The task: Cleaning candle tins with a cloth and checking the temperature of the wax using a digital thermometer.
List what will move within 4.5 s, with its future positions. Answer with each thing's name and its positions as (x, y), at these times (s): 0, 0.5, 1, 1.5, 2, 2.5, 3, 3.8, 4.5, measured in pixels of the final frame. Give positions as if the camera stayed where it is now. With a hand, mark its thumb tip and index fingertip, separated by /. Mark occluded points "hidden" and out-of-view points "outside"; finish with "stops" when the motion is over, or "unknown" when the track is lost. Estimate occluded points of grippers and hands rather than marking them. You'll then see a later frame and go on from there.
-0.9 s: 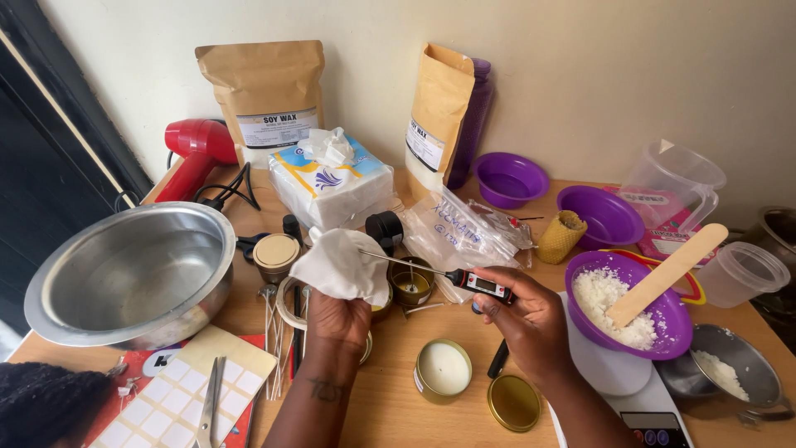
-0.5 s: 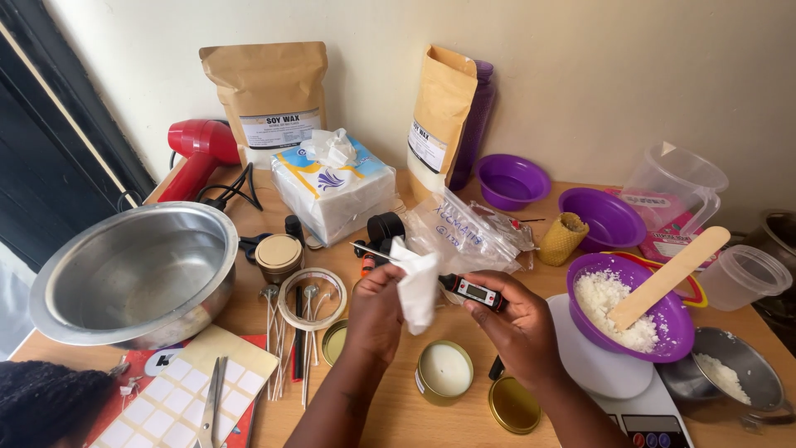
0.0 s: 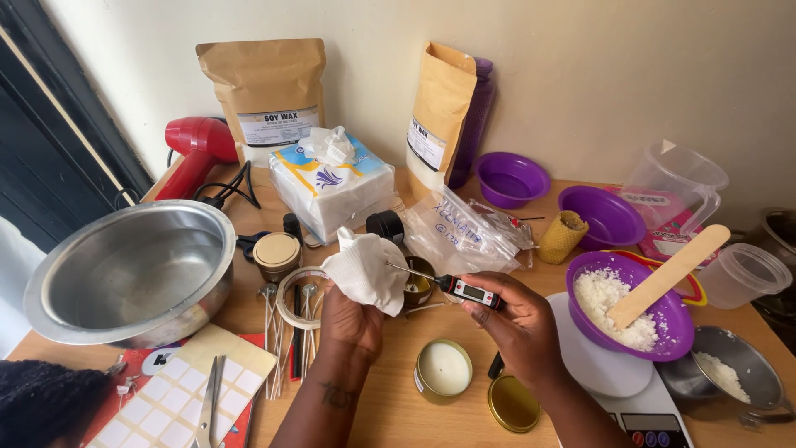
white paper tissue: (367, 269) (400, 278) (423, 284) (392, 275) (418, 285) (420, 286) (401, 277) (427, 289) (414, 284)
left hand: (364, 255)/(365, 241) (383, 267)/(384, 257) (413, 277)/(412, 284) (383, 262)/(384, 258) (406, 276)/(403, 281) (410, 277)/(406, 277) (396, 268)/(399, 261) (415, 284)/(410, 284) (405, 277)/(405, 275)
right hand: (467, 306)/(464, 279) (466, 308)/(464, 281) (469, 302)/(467, 278) (480, 293)/(482, 271) (474, 295)/(474, 272) (460, 304)/(464, 280) (472, 296)/(478, 275) stops

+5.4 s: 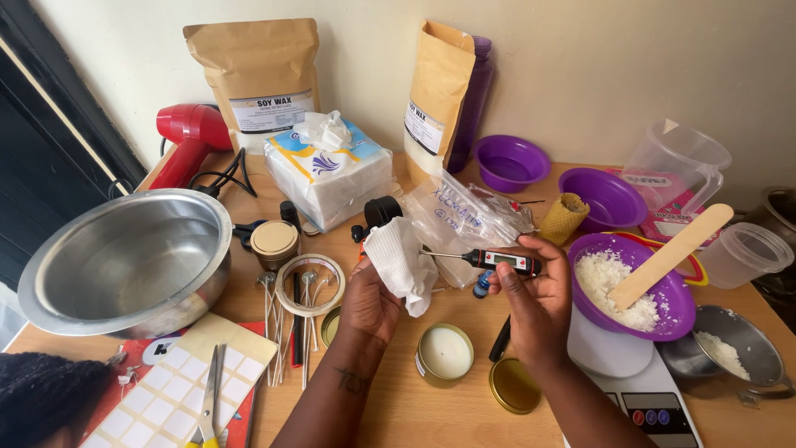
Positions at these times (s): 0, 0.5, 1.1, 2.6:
digital probe thermometer: (490, 259) (526, 254) (526, 253) (490, 250)
white paper tissue: (400, 261) (381, 254) (400, 262) (413, 261)
left hand: (398, 256)/(398, 238) (381, 254)/(382, 239) (397, 246)/(404, 237) (402, 251)/(400, 246)
right hand: (505, 267)/(523, 242) (544, 257)/(559, 244) (547, 260)/(554, 245) (506, 260)/(507, 243)

